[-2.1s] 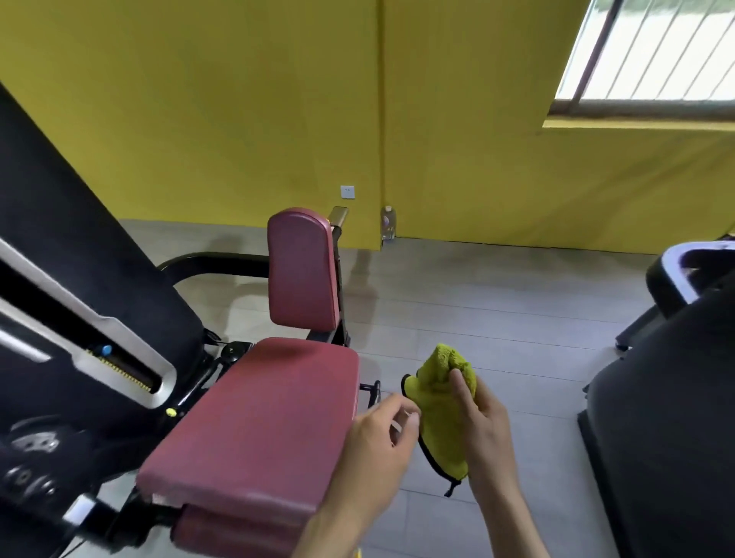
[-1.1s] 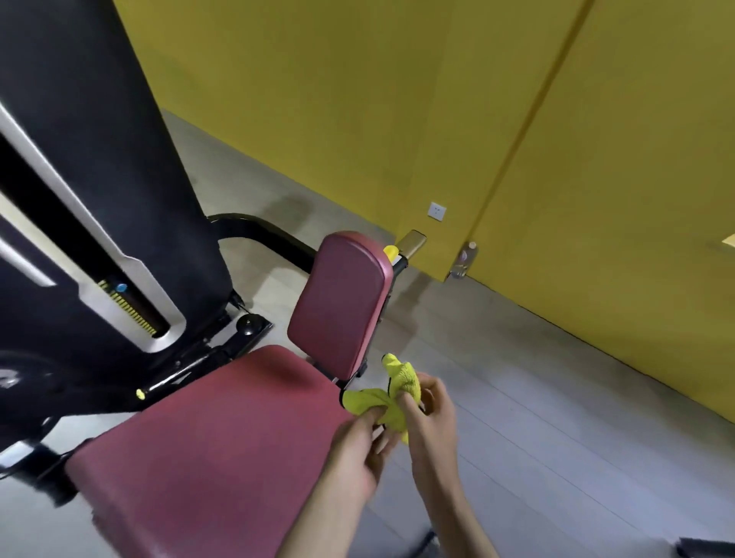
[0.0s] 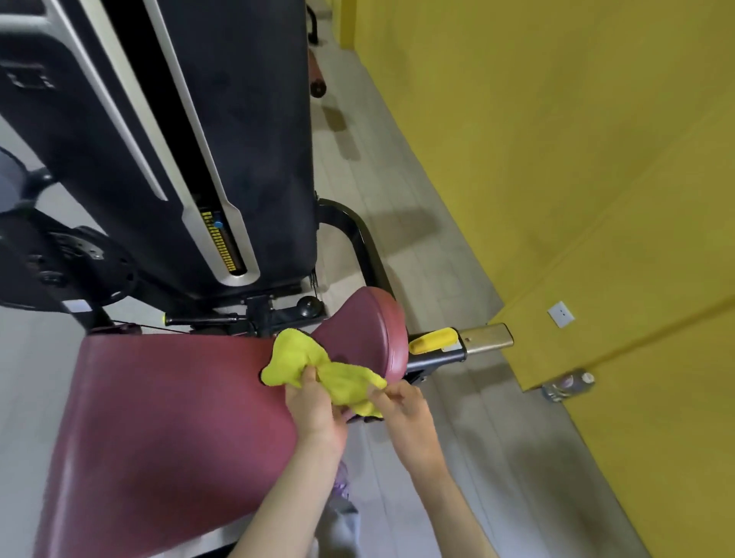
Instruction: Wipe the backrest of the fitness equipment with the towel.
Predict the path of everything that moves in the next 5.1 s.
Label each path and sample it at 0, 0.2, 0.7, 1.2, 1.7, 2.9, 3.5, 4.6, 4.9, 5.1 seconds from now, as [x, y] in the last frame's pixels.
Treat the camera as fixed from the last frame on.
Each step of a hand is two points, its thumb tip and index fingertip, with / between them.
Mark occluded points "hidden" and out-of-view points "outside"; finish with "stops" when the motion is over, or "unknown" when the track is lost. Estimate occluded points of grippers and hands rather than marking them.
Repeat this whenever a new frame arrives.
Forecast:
yellow towel with black trim: [319, 373] [306, 317] [381, 293] [395, 320] [392, 279] [387, 354] [373, 280] [328, 304] [364, 286] [328, 306]
left hand: [314, 371]/[321, 358] [302, 309]/[307, 300] [396, 298]/[391, 298] [424, 346]/[414, 330] [397, 281]/[382, 295] [392, 395]/[413, 366] [372, 281]/[373, 291] [329, 302]/[339, 312] [351, 288]/[360, 290] [329, 309]/[335, 316]
right hand: [368, 389]/[373, 402] [404, 357]/[400, 356] [441, 303]/[438, 299] [450, 281]/[449, 280] [451, 289]/[448, 289] [448, 334]/[441, 334] [436, 325]/[431, 321] [371, 305]/[385, 285] stops

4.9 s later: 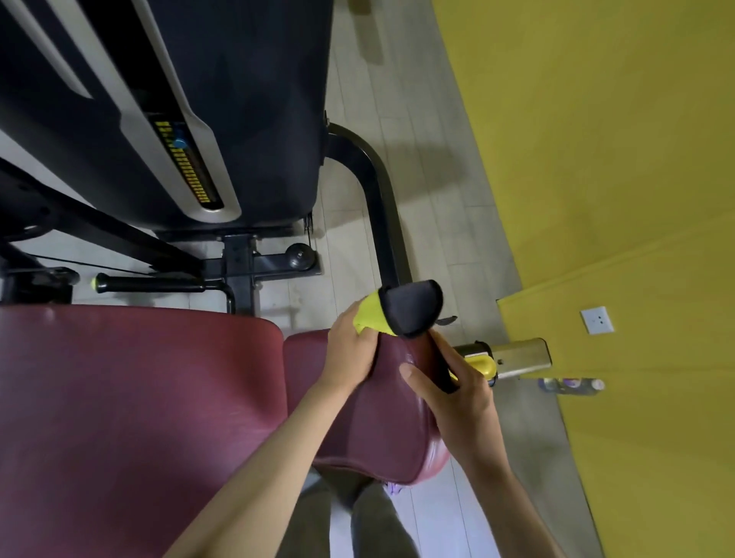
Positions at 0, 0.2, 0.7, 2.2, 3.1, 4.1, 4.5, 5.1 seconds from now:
yellow towel with black trim: [393, 311] [330, 316] [307, 317] [389, 445] [347, 383] [300, 360] [284, 341] [289, 339]
left hand: [374, 316]/[384, 312] [332, 322]/[339, 330] [304, 325]/[312, 334] [435, 495]/[394, 436] [380, 393]/[361, 366] [321, 353]/[320, 333] [302, 338]/[306, 328] [306, 336]/[311, 324]
right hand: [404, 369]/[426, 328] [401, 368]/[428, 327] [401, 368]/[424, 327] [428, 354]/[427, 330] [431, 352]/[419, 333] [418, 354]/[423, 332] [400, 362]/[421, 334] [400, 364]/[425, 325]

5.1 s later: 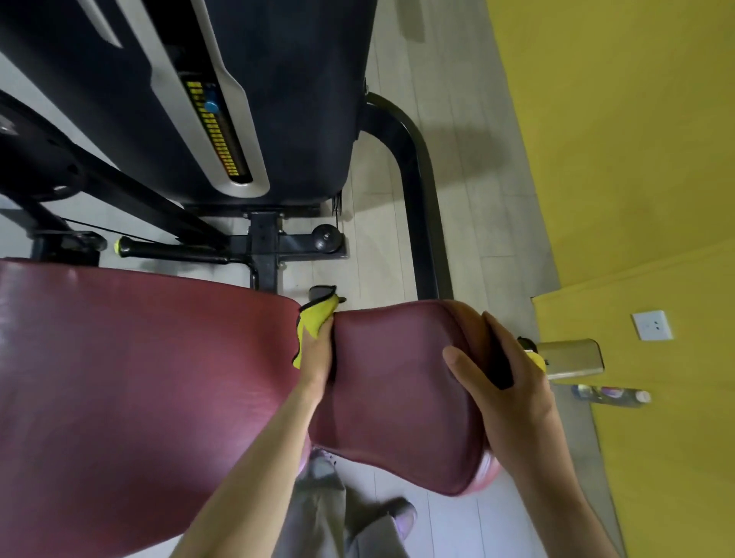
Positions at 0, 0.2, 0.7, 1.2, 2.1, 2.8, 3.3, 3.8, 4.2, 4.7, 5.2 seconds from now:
yellow towel with black trim: [316, 319] [306, 314] [371, 402] [311, 379] [346, 403] [453, 476] [396, 465] [389, 475] [360, 455] [310, 422] [299, 389]
left hand: [334, 316]/[340, 304] [323, 318]/[332, 315] [379, 423]/[363, 400] [315, 382]/[319, 378] [360, 411]/[362, 407] [495, 482]/[437, 459] [397, 459]/[375, 428] [372, 464]/[370, 442] [353, 441]/[344, 418] [308, 414]/[313, 410] [297, 369]/[308, 376]
right hand: [451, 351]/[480, 310] [456, 354]/[486, 310] [449, 352]/[483, 310] [453, 352]/[475, 316] [454, 358]/[478, 325] [470, 364]/[480, 313] [469, 367]/[478, 314] [468, 367]/[470, 317] [477, 375]/[489, 315] [463, 364]/[481, 314] [463, 364]/[486, 309]

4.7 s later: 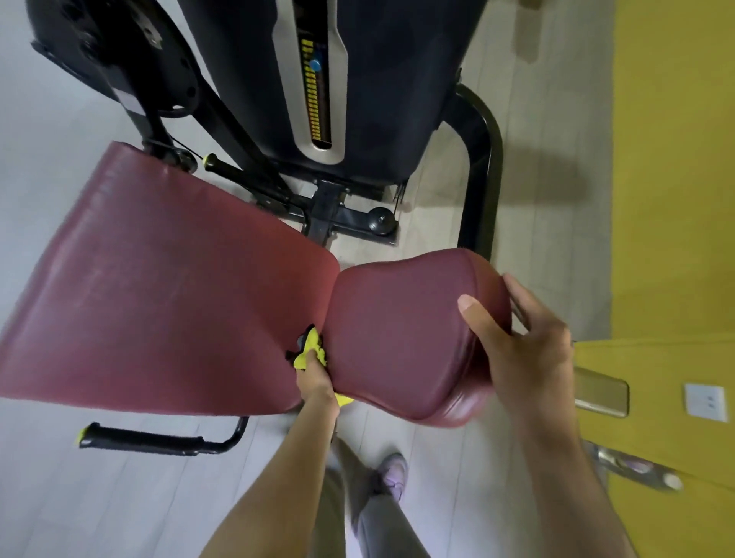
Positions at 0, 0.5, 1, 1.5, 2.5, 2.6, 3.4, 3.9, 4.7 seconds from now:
yellow towel with black trim: [314, 357] [313, 333] [314, 334] [349, 266] [385, 253] [378, 255] [345, 266] [360, 316] [407, 475]
left hand: [314, 347]/[320, 349] [317, 312]/[325, 327] [321, 309]/[334, 311] [357, 255]/[362, 264] [385, 241]/[382, 267] [377, 245]/[374, 267] [340, 255]/[344, 256] unknown
right hand: [465, 299]/[499, 268] [465, 294]/[505, 265] [460, 283]/[503, 259] [461, 289]/[503, 258] [465, 282]/[501, 256] [466, 282]/[503, 255] [466, 287]/[499, 259] [462, 284]/[491, 267] outside/[560, 527]

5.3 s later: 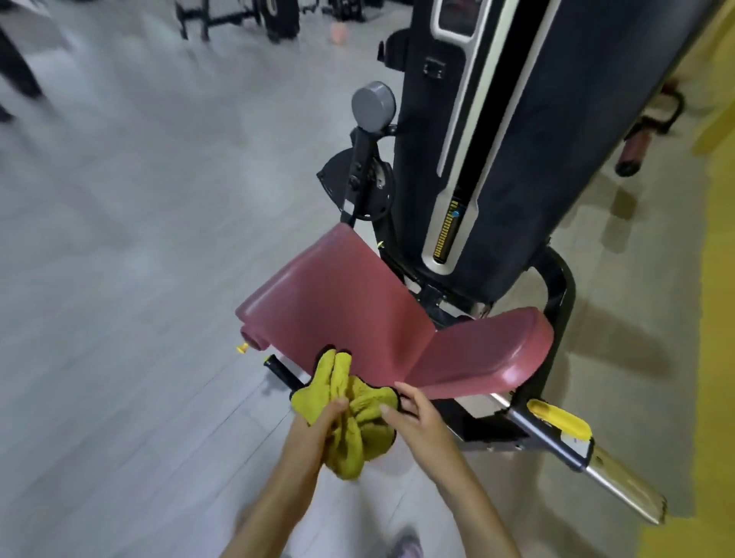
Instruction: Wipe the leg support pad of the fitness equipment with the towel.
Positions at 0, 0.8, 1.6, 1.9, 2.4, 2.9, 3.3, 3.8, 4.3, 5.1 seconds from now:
yellow towel with black trim: [346, 411] [75, 352] outside outside [76, 139] [142, 109] [184, 143] [169, 155] [190, 211] [263, 316]
left hand: [350, 397]/[347, 375] [27, 348]/[38, 340] outside outside [67, 139]/[81, 143] [137, 101]/[133, 93] [180, 137]/[183, 130] [186, 143]/[189, 136] [189, 201]/[200, 200] [278, 306]/[281, 307]
right hand: [381, 408]/[390, 385] [128, 348]/[140, 335] [9, 188]/[20, 177] [5, 158]/[20, 176] [86, 125]/[88, 130] [145, 118]/[160, 105] [193, 155]/[194, 151] [169, 171]/[170, 165] [190, 229]/[191, 227] [269, 329]/[279, 329]

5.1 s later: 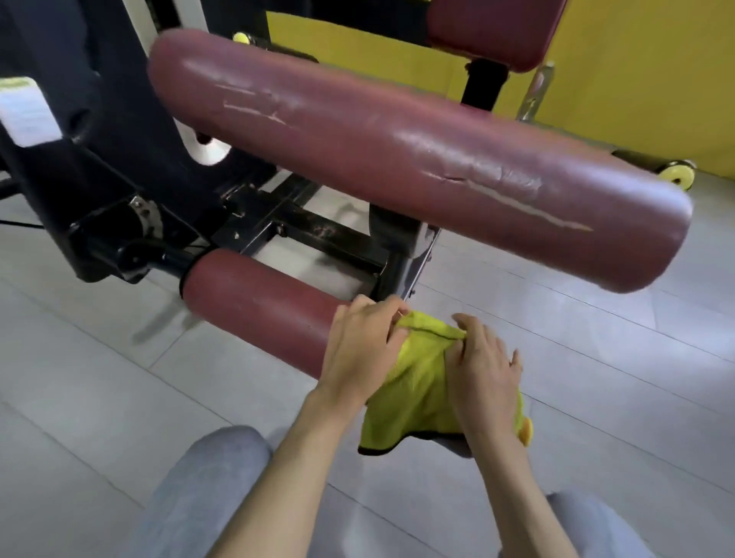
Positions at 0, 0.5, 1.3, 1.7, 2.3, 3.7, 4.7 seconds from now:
yellow towel with black trim: [430, 385] [443, 391] [354, 333] [392, 368] [375, 351] [234, 274] [252, 290]
left hand: [408, 325]/[410, 314] [393, 302]/[390, 303] [228, 312]/[233, 304] [211, 290]/[193, 279] [157, 290]/[159, 265] [153, 266]/[178, 274] [163, 271]/[194, 266]
right hand: [463, 350]/[455, 323] [375, 349]/[412, 303] [304, 289]/[322, 272] [336, 334]/[356, 305] [318, 315]/[337, 293] [173, 267]/[190, 250] [205, 276]/[219, 253]

